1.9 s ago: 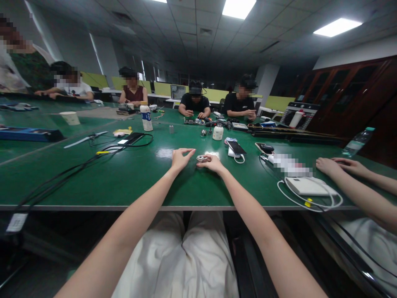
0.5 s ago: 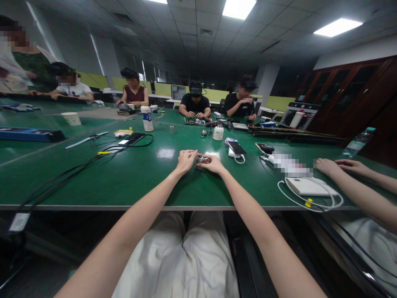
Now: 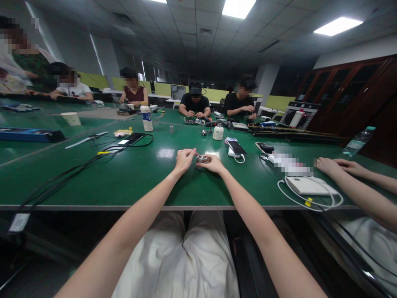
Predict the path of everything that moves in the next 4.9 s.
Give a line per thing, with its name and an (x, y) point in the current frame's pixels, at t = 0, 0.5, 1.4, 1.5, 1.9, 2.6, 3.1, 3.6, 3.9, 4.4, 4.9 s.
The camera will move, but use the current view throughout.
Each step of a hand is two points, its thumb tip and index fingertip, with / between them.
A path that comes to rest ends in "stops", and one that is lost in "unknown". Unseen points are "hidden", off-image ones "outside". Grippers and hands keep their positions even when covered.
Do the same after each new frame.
left hand: (195, 151)/(199, 154) (196, 152)/(199, 153) (194, 153)/(193, 154) (197, 153)/(198, 153) (200, 156)/(202, 155) (202, 157)/(200, 155) (189, 159)/(188, 160) (199, 155)/(201, 154) (199, 156)/(202, 156) (201, 157)/(201, 148) (190, 155)/(192, 148)

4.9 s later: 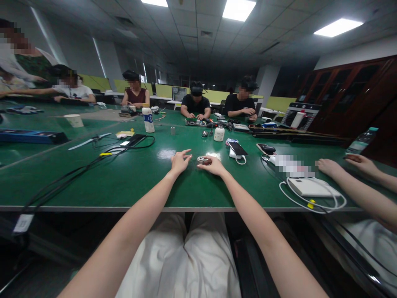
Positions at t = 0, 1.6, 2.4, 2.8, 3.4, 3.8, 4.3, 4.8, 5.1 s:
small silver cylindrical motor: (200, 161) (201, 160) (195, 155) stops
left hand: (192, 156)/(193, 150) (200, 168)/(200, 153) (195, 160)/(198, 153) (193, 158)/(197, 151) (193, 159)/(196, 152) (194, 160)/(196, 153) (193, 158)/(194, 146) (191, 156)/(197, 148) (190, 160)/(193, 144)
right hand: (197, 168)/(199, 160) (204, 164)/(198, 157) (192, 157)/(194, 154) (192, 154)/(195, 152) (193, 156)/(191, 147) (193, 155)/(193, 151) (193, 156)/(194, 150) (194, 157)/(191, 154) (194, 158)/(192, 153)

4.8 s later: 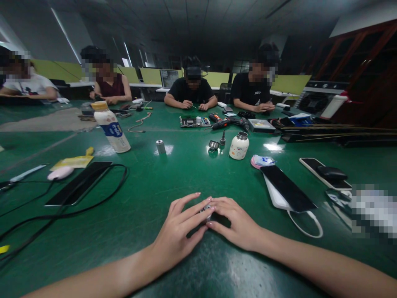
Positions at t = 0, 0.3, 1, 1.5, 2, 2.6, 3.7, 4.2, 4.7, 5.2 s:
small silver cylindrical motor: (208, 213) (205, 214) (205, 213) (206, 214) (206, 213) (206, 212) (207, 210) (206, 211) (205, 210) (197, 200)
left hand: (202, 223)/(215, 209) (201, 233)/(205, 200) (190, 216)/(201, 202) (203, 207)/(205, 203) (204, 209)/(209, 203) (197, 201)/(201, 198) (207, 219)/(210, 203) (207, 219)/(212, 205) (207, 219)/(211, 204) (199, 207)/(199, 195)
right hand: (208, 226)/(202, 213) (209, 226)/(202, 210) (208, 228)/(203, 210) (206, 226)/(204, 210) (206, 226)/(205, 214) (205, 226)/(205, 208) (218, 225)/(205, 202) (217, 225)/(203, 207) (215, 223)/(201, 207) (215, 229)/(205, 209)

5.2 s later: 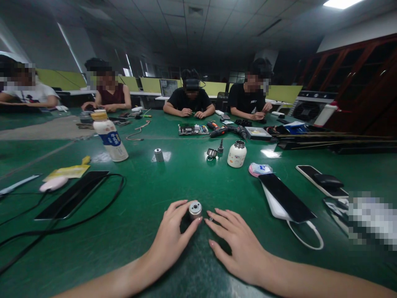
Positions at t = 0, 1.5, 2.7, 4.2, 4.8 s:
small silver cylindrical motor: (195, 211) (202, 216) stops
left hand: (197, 218)/(198, 206) (196, 212)/(201, 203) (195, 203)/(198, 201) (201, 204)/(202, 196) (196, 200)/(196, 193)

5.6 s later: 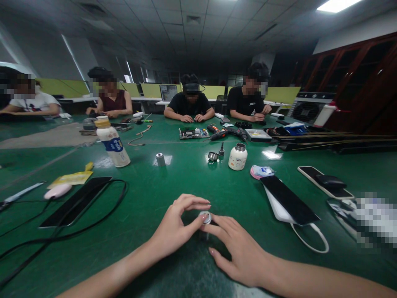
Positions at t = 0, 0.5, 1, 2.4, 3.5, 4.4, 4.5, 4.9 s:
left hand: (206, 215)/(209, 205) (195, 202)/(194, 197) (202, 209)/(200, 203) (190, 200)/(189, 197) (207, 216)/(207, 204) (207, 215)/(208, 206) (206, 215)/(208, 205) (207, 216)/(206, 199)

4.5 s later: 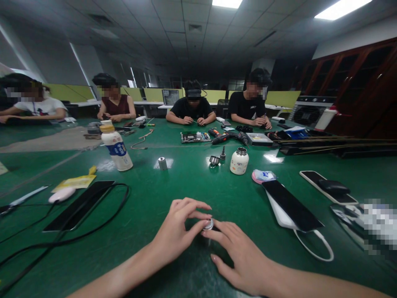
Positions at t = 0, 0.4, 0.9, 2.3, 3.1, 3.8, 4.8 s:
left hand: (208, 220)/(211, 210) (209, 222)/(208, 204) (192, 211)/(190, 202) (209, 237)/(210, 216) (210, 237)/(212, 220) (210, 237)/(211, 218) (206, 234)/(205, 214)
right hand: (218, 259)/(202, 233) (217, 260)/(200, 237) (218, 260)/(200, 238) (218, 237)/(210, 227) (220, 229)/(218, 227) (206, 219)/(202, 216) (205, 238)/(208, 218)

